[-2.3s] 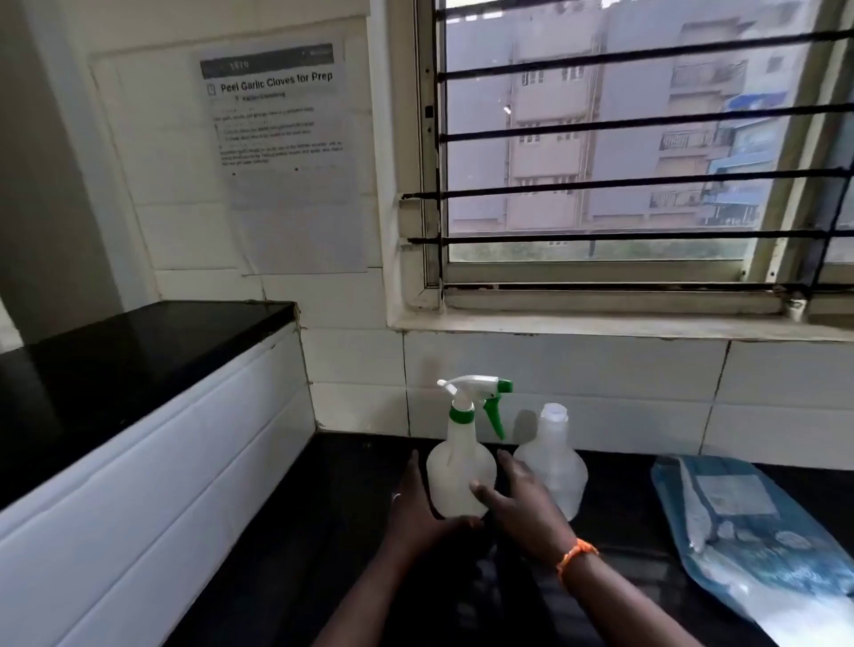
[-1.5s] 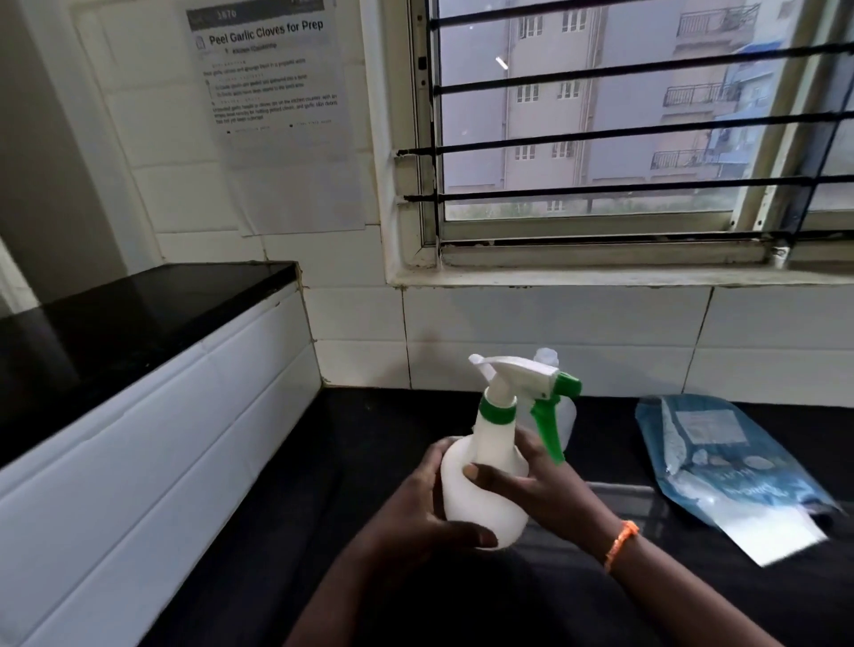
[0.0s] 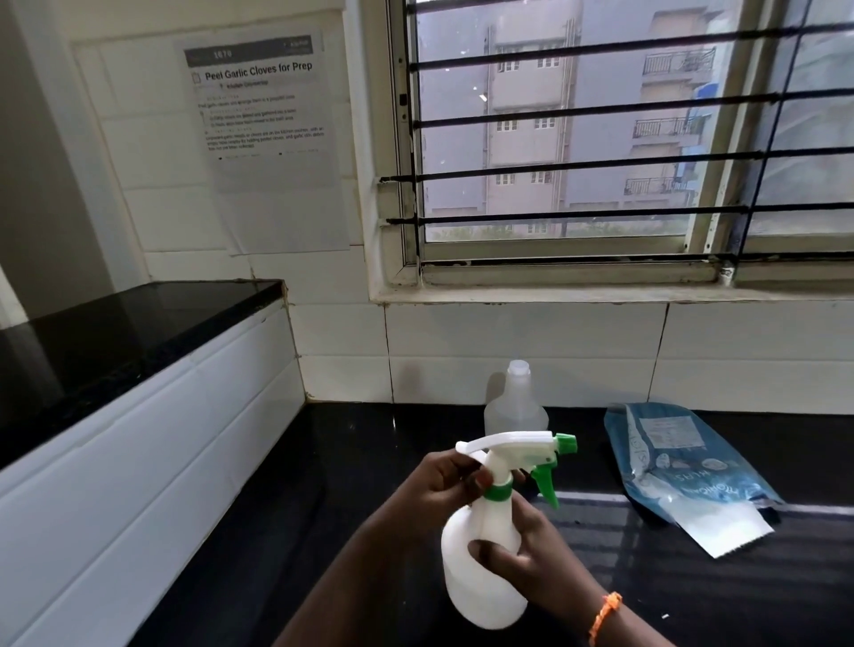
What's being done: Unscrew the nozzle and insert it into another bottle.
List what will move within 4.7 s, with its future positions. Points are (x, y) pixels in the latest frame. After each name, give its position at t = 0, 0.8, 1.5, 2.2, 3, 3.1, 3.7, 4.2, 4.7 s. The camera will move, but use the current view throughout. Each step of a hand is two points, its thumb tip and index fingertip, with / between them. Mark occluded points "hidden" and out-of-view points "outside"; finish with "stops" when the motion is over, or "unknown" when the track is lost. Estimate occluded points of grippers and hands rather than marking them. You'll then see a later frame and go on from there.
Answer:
translucent off-white plastic bottle: (484, 567) (489, 565) (490, 555) (485, 556) (458, 528) (458, 530) (458, 529) (450, 515) (417, 432)
green and white spray nozzle with tube: (514, 452) (498, 441) (497, 439) (489, 443) (690, 252) (695, 264) (653, 279) (698, 274) (678, 337)
left hand: (498, 476)/(512, 472) (518, 491)/(495, 458) (531, 599)/(470, 493) (522, 598)/(461, 492) (489, 570)/(435, 482) (488, 569)/(436, 483) (487, 567)/(435, 482) (477, 542)/(424, 469) (442, 449)/(395, 409)
right hand: (467, 546)/(468, 499) (462, 540)/(471, 491) (448, 493)/(502, 457) (444, 488)/(471, 449) (617, 288)/(639, 277) (618, 293)/(638, 283) (614, 318)/(616, 295) (655, 310)/(650, 300) (643, 381)/(627, 362)

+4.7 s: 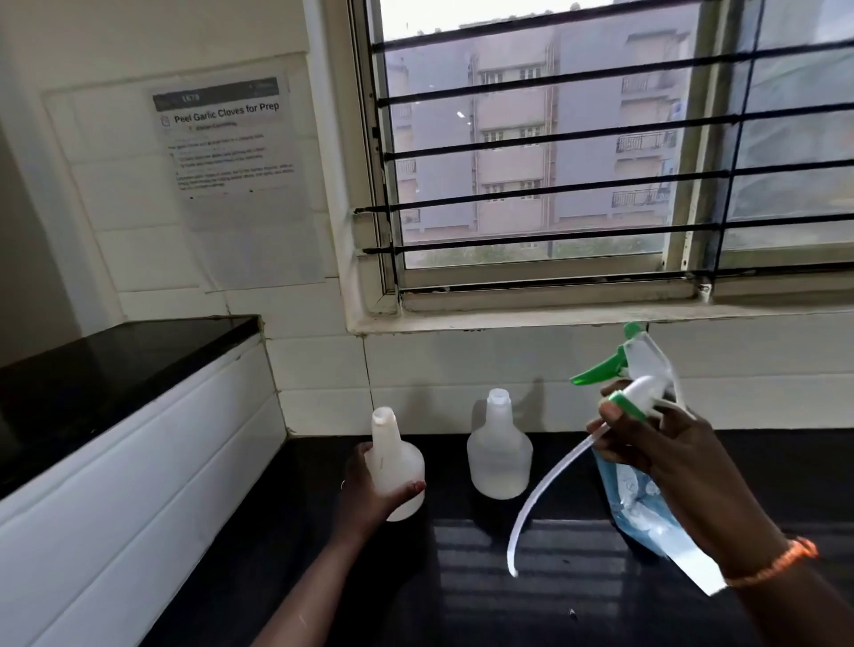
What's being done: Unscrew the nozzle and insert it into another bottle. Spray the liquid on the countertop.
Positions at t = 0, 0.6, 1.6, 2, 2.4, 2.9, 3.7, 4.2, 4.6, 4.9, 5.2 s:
translucent white plastic bottle: (499, 452) (499, 452) (481, 539) (472, 633) outside outside outside outside outside outside outside
green and white spray nozzle with tube: (646, 370) (628, 383) (674, 397) (654, 436) (632, 387) (657, 258) (541, 384) (474, 489) (453, 495) (466, 493) (467, 499)
left hand: (423, 486)/(374, 445) (489, 480)/(447, 420) (513, 581)/(464, 488) outside/(462, 563) outside/(477, 615) (452, 466)/(454, 465) outside/(486, 545) outside/(482, 556) outside/(484, 555) outside/(487, 559) (477, 645)/(468, 530)
right hand: (613, 417)/(598, 395) (605, 424)/(587, 412) (651, 434)/(618, 419) (621, 474)/(601, 468) (582, 421)/(573, 421) (583, 288)/(598, 291) (499, 457)/(510, 410) (458, 570)/(448, 524) (457, 577)/(438, 529) (443, 576)/(458, 529) (445, 610)/(468, 547)

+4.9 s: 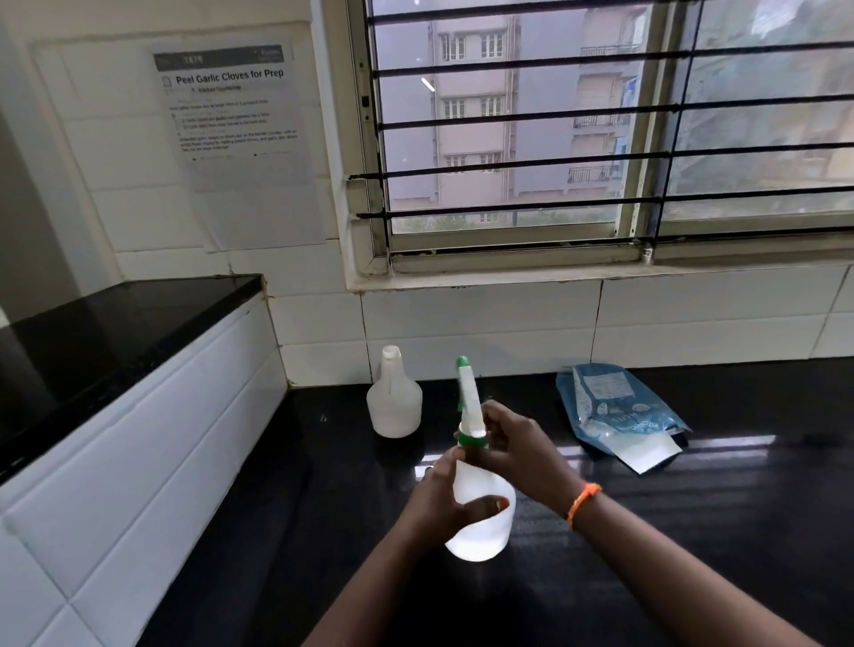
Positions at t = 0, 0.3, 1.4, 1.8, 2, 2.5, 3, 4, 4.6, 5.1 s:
translucent white plastic bottle: (479, 506) (475, 505) (481, 502) (478, 501) (480, 504) (479, 502) (484, 502) (528, 528) outside outside
green and white spray nozzle with tube: (470, 400) (474, 399) (488, 407) (487, 412) (486, 413) (473, 416) (471, 416) (510, 417) (559, 469) (520, 599)
left hand: (507, 506)/(484, 451) (487, 489)/(473, 424) (517, 445)/(471, 412) (481, 442)/(481, 414) (505, 459)/(470, 417) (480, 437)/(487, 416) (499, 521)/(476, 450) (529, 581)/(511, 491) outside/(361, 552) outside/(320, 586)
right hand: (456, 457)/(464, 427) (456, 484)/(471, 441) (457, 490)/(478, 434) (456, 491)/(473, 443) (460, 492)/(472, 437) (461, 493)/(469, 445) (482, 437)/(448, 423) (502, 497)/(491, 468) (517, 569)/(510, 524) outside

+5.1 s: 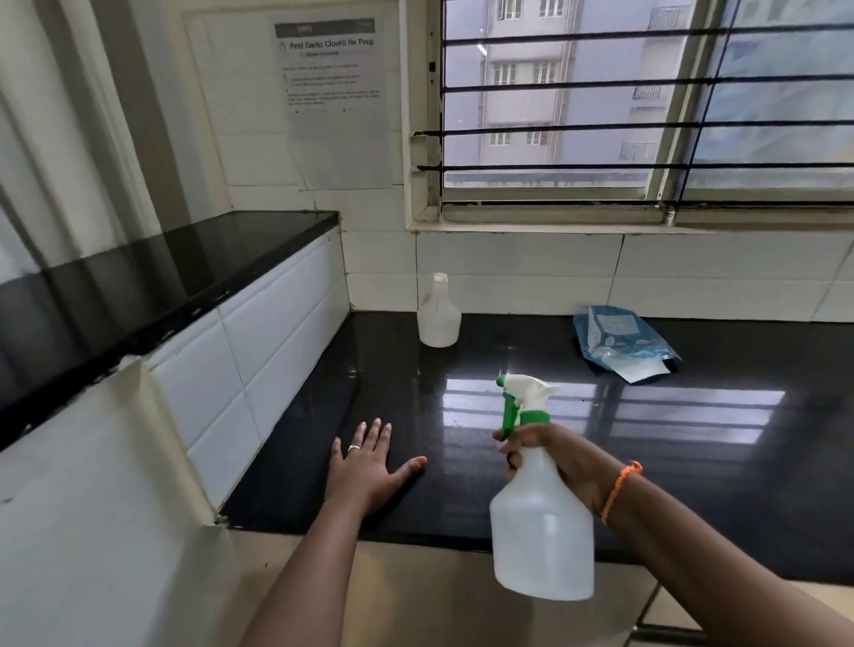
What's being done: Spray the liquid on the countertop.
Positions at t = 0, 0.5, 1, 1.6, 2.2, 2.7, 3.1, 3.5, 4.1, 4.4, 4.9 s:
translucent white plastic bottle: (542, 527) (562, 527) (601, 526) (624, 519) (587, 599) (635, 574) (640, 542) (605, 524) (591, 494) (583, 443) (572, 357)
green and white spray nozzle with tube: (526, 395) (548, 391) (582, 388) (619, 385) (569, 436) (637, 426) (642, 402) (597, 386) (600, 353) (596, 319) (591, 261)
left hand: (420, 457)/(386, 419) (420, 456)/(386, 418) (418, 456)/(385, 417) (418, 455)/(385, 417) (419, 456)/(386, 418) (419, 455)/(386, 417) (419, 453)/(386, 416) (419, 453)/(385, 415) (419, 456)/(385, 418) (445, 443)/(412, 408) (571, 403)/(549, 334)
right hand: (500, 456)/(492, 443) (525, 454)/(514, 439) (558, 453)/(552, 442) (588, 443)/(574, 432) (543, 514)/(534, 494) (600, 484)/(591, 471) (606, 457)/(601, 448) (569, 445)/(562, 439) (567, 419)/(548, 394) (564, 391)/(545, 357) (559, 319)/(547, 290)

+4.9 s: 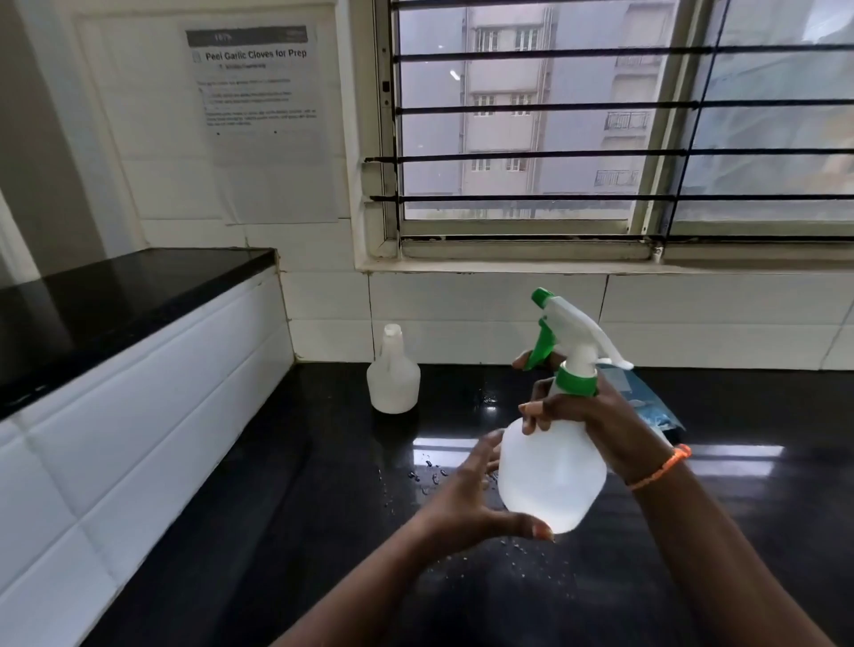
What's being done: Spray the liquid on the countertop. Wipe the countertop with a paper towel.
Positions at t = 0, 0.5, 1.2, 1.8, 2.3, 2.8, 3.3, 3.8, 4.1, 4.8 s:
translucent white plastic bottle: (551, 467) (515, 388) (479, 365) (484, 371) stops
green and white spray nozzle with tube: (572, 334) (520, 295) (481, 304) stops
white paper towel: (640, 443) (640, 443) (640, 443) (640, 443) (640, 443) (624, 436) (646, 470) (689, 458) (618, 447) (580, 449)
left hand: (553, 536)/(521, 423) (544, 420)/(496, 374) (501, 395)/(465, 366) (487, 425)/(477, 399) (618, 456)/(616, 432) (604, 440)/(606, 414) (604, 441)/(601, 412) (647, 411)/(654, 418) (599, 441)/(595, 423) (482, 441)/(484, 435)
right hand: (531, 413)/(515, 369) (503, 367)/(518, 346) (475, 360)/(483, 343) (514, 352)/(524, 333) (700, 424)/(695, 420) (622, 441)/(622, 437) (660, 482)/(665, 491) (682, 427)/(677, 419) (620, 411)/(626, 410) (582, 428)/(586, 429)

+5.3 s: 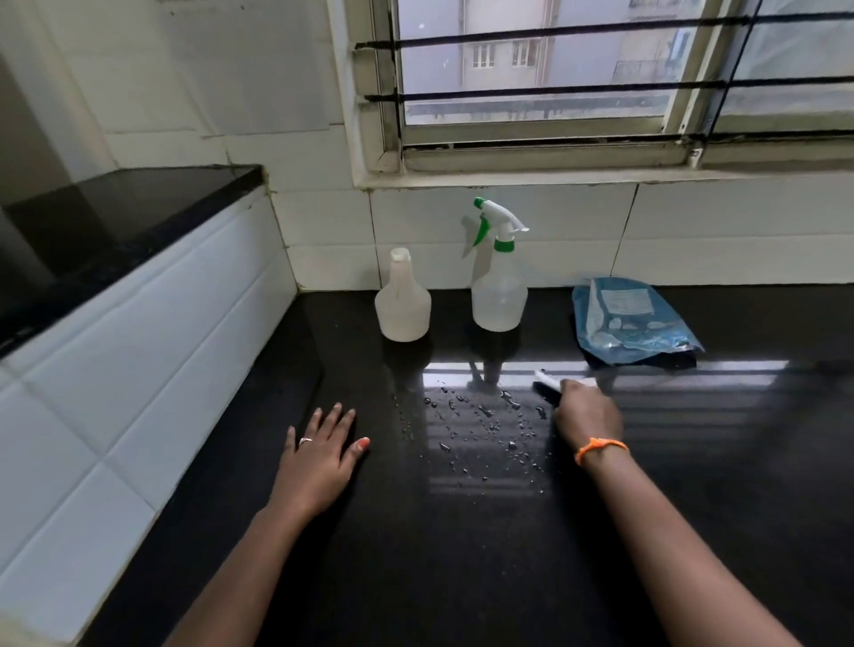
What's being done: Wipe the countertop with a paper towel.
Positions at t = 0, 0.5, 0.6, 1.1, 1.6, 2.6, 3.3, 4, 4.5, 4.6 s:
white paper towel: (560, 383) (433, 465) (430, 471) (609, 413) (404, 538) (559, 374) (384, 378) (389, 404) (589, 413) hidden
left hand: (361, 437)/(350, 404) (351, 445)/(351, 407) (351, 444)/(350, 406) (352, 444)/(351, 408) (348, 440)/(342, 405) (338, 436)/(342, 401) stops
right hand: (574, 395)/(567, 393) (370, 527)/(414, 450) (369, 559)/(413, 455) (568, 430)/(620, 403) outside/(412, 517) (511, 381)/(563, 370) (367, 395)/(391, 365) (353, 435)/(388, 398) (523, 418)/(574, 403) (457, 428)/(499, 401)

